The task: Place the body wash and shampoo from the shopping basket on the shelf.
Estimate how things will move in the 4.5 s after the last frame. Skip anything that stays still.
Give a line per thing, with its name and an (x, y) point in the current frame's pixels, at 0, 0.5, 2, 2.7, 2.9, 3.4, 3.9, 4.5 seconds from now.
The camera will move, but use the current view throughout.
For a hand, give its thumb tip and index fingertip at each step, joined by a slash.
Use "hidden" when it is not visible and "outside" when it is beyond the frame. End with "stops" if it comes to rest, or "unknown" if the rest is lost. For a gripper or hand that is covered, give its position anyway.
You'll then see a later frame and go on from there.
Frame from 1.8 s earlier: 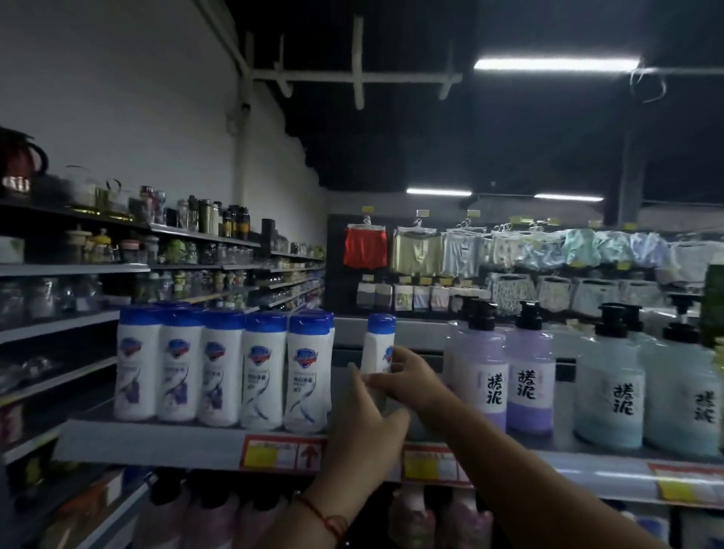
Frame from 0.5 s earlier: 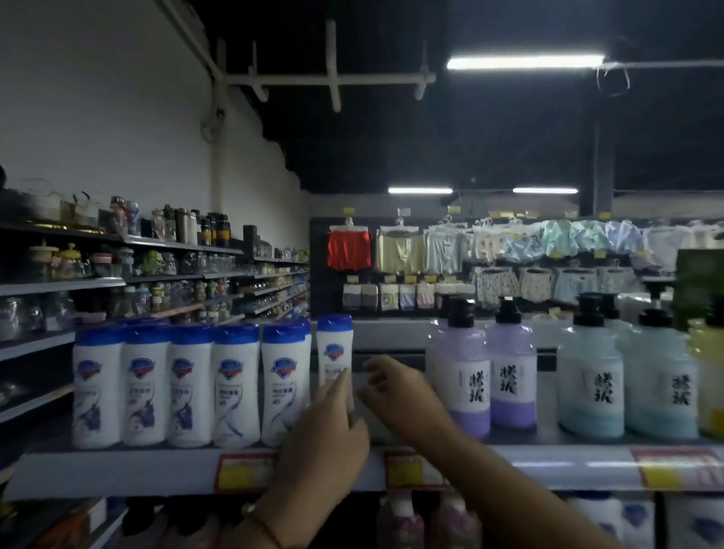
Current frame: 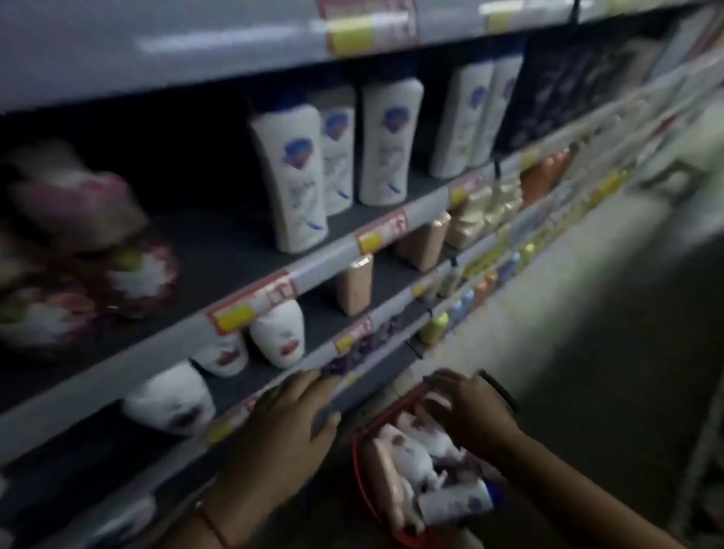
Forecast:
small white Safeguard bottle with blue cap: hidden (450, 398) (180, 326) hidden hidden hidden hidden hidden
left hand: (341, 408)/(340, 371) (433, 421)/(430, 417) (164, 386)/(174, 351) unknown
right hand: (425, 404)/(423, 379) (477, 425)/(483, 427) (206, 368)/(204, 340) unknown

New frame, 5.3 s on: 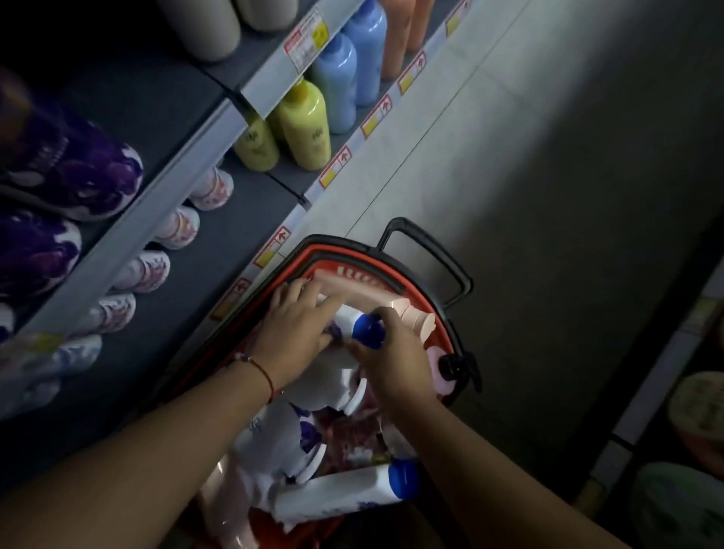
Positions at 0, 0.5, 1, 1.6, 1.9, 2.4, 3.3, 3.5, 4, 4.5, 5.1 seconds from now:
white Safeguard bottle with lavender print: (348, 323) outside hidden hidden hidden hidden hidden hidden hidden hidden hidden
large white Safeguard bottle with blue cap: (345, 491) (345, 491) (345, 491) (345, 491) (345, 491) (345, 491) (345, 491) (345, 491) (345, 491) (358, 477) outside
left hand: (327, 333)/(339, 298) outside/(114, 440) unknown
right hand: (345, 338)/(364, 312) (50, 455)/(114, 363) unknown

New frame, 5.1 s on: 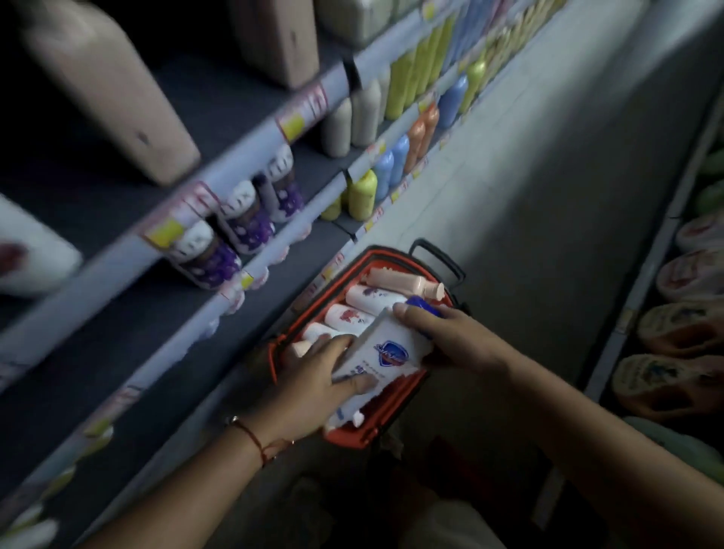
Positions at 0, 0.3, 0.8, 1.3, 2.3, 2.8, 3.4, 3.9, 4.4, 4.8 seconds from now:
large white Safeguard bottle with blue cap: (379, 360) (258, 299) hidden hidden hidden outside outside hidden hidden hidden
left hand: (373, 373)/(364, 347) (247, 301)/(244, 271) unknown
right hand: (397, 304)/(394, 314) (316, 235)/(285, 274) unknown

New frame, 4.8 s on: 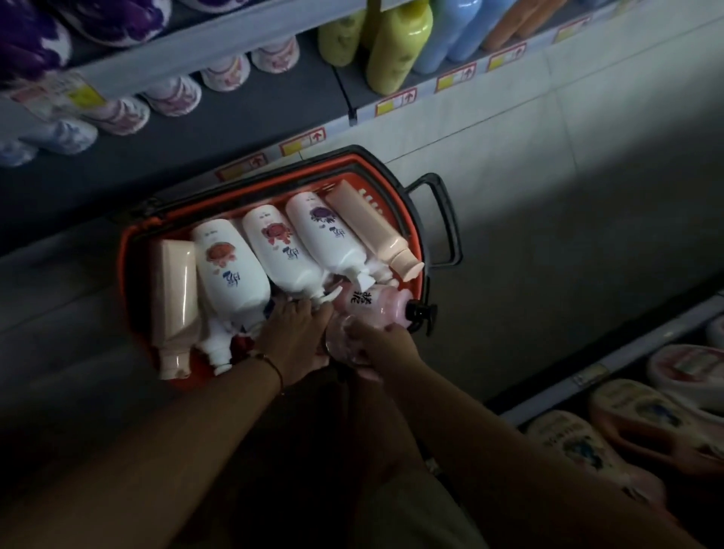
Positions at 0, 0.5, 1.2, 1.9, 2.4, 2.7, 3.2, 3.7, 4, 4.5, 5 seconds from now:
clear pink floral pump bottle: (343, 340) (293, 273) hidden hidden hidden hidden hidden hidden hidden hidden hidden
left hand: (326, 365)/(322, 316) (339, 345)/(262, 251) unknown
right hand: (349, 325)/(357, 332) (376, 157)/(345, 218) unknown

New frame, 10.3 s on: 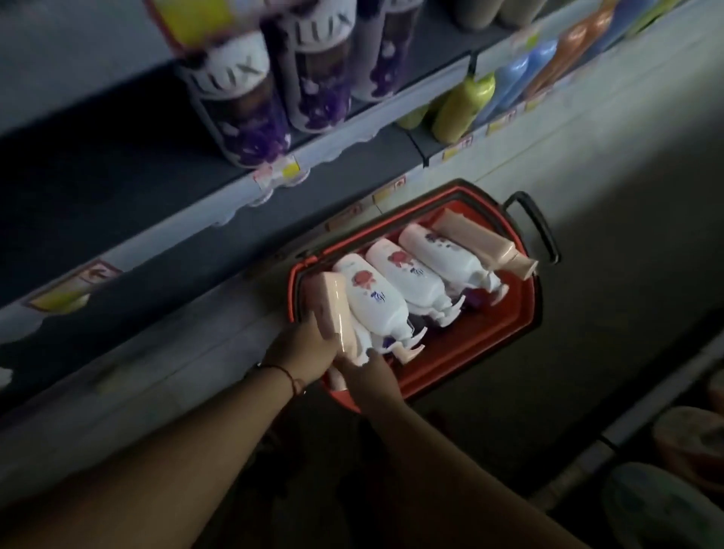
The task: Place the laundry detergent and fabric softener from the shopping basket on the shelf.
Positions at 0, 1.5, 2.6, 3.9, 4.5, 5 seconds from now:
square peach pump bottle: (333, 319) hidden hidden outside outside hidden

